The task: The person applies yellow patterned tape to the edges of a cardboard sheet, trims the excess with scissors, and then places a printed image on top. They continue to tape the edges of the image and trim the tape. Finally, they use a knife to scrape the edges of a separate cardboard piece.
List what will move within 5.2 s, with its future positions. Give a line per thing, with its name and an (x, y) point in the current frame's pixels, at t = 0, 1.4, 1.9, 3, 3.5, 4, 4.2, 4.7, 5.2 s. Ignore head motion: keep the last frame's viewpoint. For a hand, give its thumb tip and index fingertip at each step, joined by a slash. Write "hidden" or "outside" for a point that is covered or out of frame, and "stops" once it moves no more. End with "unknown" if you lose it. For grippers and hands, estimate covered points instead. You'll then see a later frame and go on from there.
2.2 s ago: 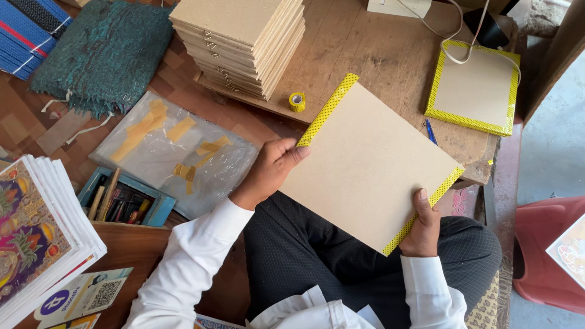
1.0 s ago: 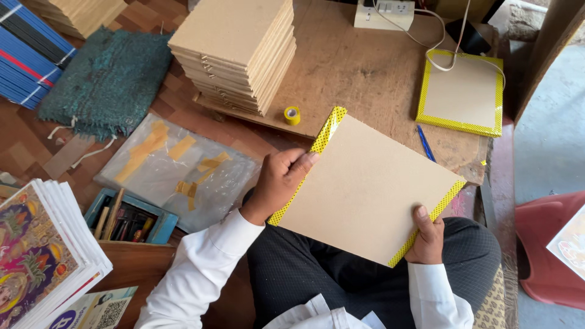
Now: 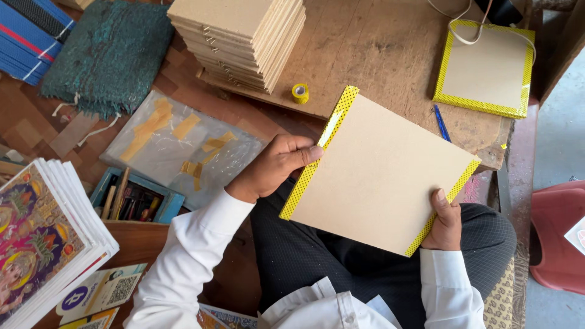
yellow-taped board with deity print: (377, 172) (375, 106) (376, 115) stops
blue pen: (441, 123) (445, 133) (403, 116) (394, 136) (461, 117) (456, 131) stops
left hand: (319, 151)/(317, 167) (348, 130)/(356, 131) (356, 132)/(363, 135) (362, 128)/(366, 141) (360, 145)/(364, 139) (360, 143)/(360, 140) (359, 139)/(360, 139) (362, 145)/(365, 149) (360, 144)/(364, 144)
right hand: (438, 191)/(427, 176) (434, 128)/(448, 122) (418, 130)/(413, 121) (399, 136)/(405, 135) (467, 118)/(470, 113) (376, 161)/(377, 150) (368, 162)/(366, 152) (368, 169)/(365, 157) (375, 159)/(376, 152)

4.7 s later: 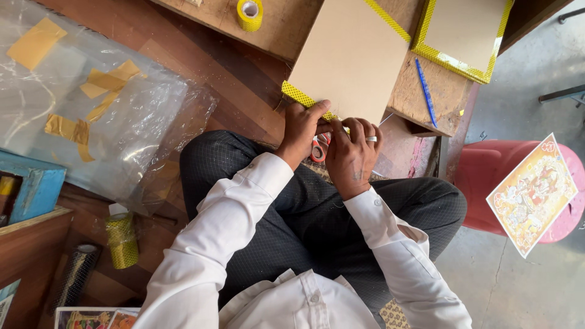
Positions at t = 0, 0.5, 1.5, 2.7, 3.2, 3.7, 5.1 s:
yellow-taped board with deity print: (347, 62) (346, 61) (351, 62) (261, 104) (261, 104) (254, 104) (254, 113)
left hand: (326, 101)/(329, 105) (324, 99)/(328, 99) (322, 92)/(329, 99) (244, 90)/(249, 85) (209, 82)/(212, 67) (249, 96)/(261, 71) (266, 89)/(263, 86)
right hand: (334, 135)/(333, 121) (342, 121)/(344, 113) (340, 129)/(364, 106) (287, 100)/(278, 72) (321, 101)/(317, 68) (256, 132)/(258, 104) (275, 119)/(282, 96)

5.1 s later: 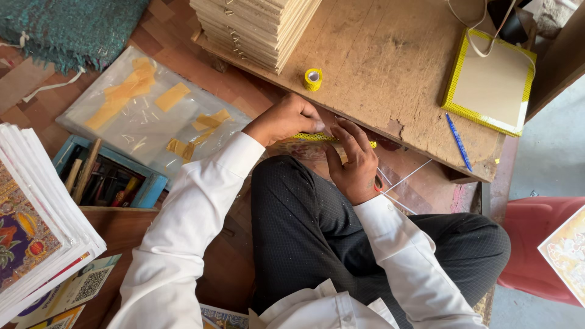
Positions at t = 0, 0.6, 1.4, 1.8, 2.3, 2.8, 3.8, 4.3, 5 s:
yellow-taped board with deity print: (311, 143) (310, 147) (316, 143) (315, 142) (318, 141) (327, 142) (325, 139) (325, 141) (327, 134)
left hand: (321, 126)/(319, 125) (320, 132)/(315, 134) (309, 142)/(310, 129) (314, 119)/(311, 117) (313, 113)/(310, 114) (311, 118)/(307, 117) (325, 127)/(313, 119) (323, 130)/(306, 125) (319, 128)/(302, 122)
right hand: (327, 146)/(334, 128) (321, 145)/(323, 132) (319, 140)/(320, 131) (325, 128)/(325, 123) (338, 120)/(335, 112) (357, 110)/(351, 105) (366, 139)/(365, 130) (378, 128)/(369, 122) (383, 159)/(357, 161)

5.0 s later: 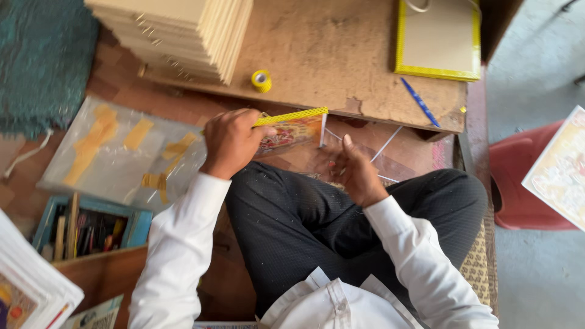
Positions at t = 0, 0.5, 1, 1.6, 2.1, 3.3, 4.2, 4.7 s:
yellow-taped board with deity print: (282, 131) (343, 83) (309, 95) (295, 84) (262, 65) (273, 59) (281, 69) (284, 77)
orange-handled scissors: (337, 163) (337, 163) (337, 163) (330, 159) (344, 185) (333, 199) (334, 188) (339, 181)
left hand: (272, 128)/(254, 126) (285, 160)/(294, 139) (302, 154)/(305, 139) (293, 146)/(302, 133) (287, 143)/(294, 127) (291, 148)/(301, 139) (294, 157)/(305, 147) (293, 167)/(305, 153)
right hand: (346, 139)/(325, 147) (364, 134)/(352, 126) (363, 120)/(344, 125) (329, 163)/(341, 148) (352, 221)/(329, 186) (319, 232)/(329, 190) (317, 218)/(329, 179) (320, 210)/(333, 172)

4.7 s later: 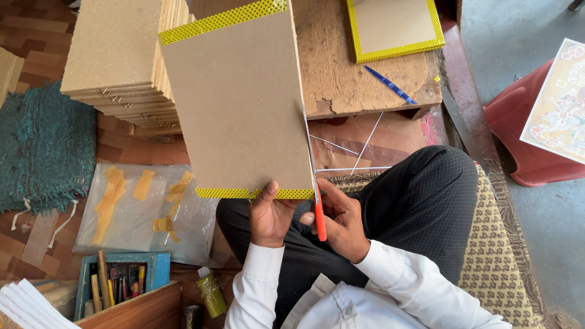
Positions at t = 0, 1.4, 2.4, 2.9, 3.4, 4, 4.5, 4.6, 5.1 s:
yellow-taped board with deity print: (239, 105) (263, 124) (276, 148) (272, 143) (268, 144) (274, 146) (260, 117) (256, 107) (246, 111)
orange-handled scissors: (316, 187) (319, 171) (337, 143) (328, 164) (340, 155) (336, 148) (339, 171) (334, 164) (334, 170)
left hand: (271, 184)/(281, 167) (278, 195)/(286, 175) (286, 217)/(288, 195) (283, 212)/(287, 191) (279, 210)/(284, 190) (283, 213)/(287, 193) (272, 189)/(272, 169) (273, 177)/(269, 159) (259, 164)/(263, 155)
right hand: (304, 219)/(312, 179) (303, 197)/(311, 166) (318, 171)/(326, 141) (310, 185)/(317, 154) (320, 176)/(323, 152) (317, 166)/(322, 145) (347, 186)/(348, 170) (345, 174)/(345, 167) (335, 168)/(333, 157)

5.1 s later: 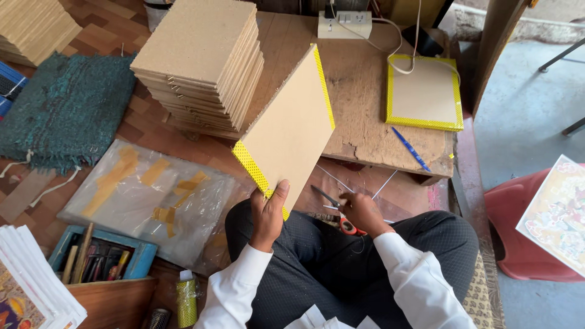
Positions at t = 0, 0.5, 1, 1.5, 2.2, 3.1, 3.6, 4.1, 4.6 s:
yellow-taped board with deity print: (288, 133) (320, 162) (337, 173) (342, 164) (343, 161) (328, 143) (329, 143) (329, 142) (327, 137)
left hand: (285, 182)/(289, 175) (278, 199)/(287, 190) (266, 200)/(271, 195) (260, 181)/(261, 174) (284, 181)/(280, 171) (291, 177)/(277, 162) (275, 178)/(274, 156) (281, 178)/(284, 158) (283, 158)/(263, 138)
right hand: (341, 209)/(340, 198) (384, 143)/(390, 122) (413, 163)/(407, 156) (421, 163)/(416, 153) (443, 166)/(418, 148) (380, 167)/(375, 172) (380, 172)/(379, 173) (378, 172)/(378, 172) (383, 169)/(380, 170)

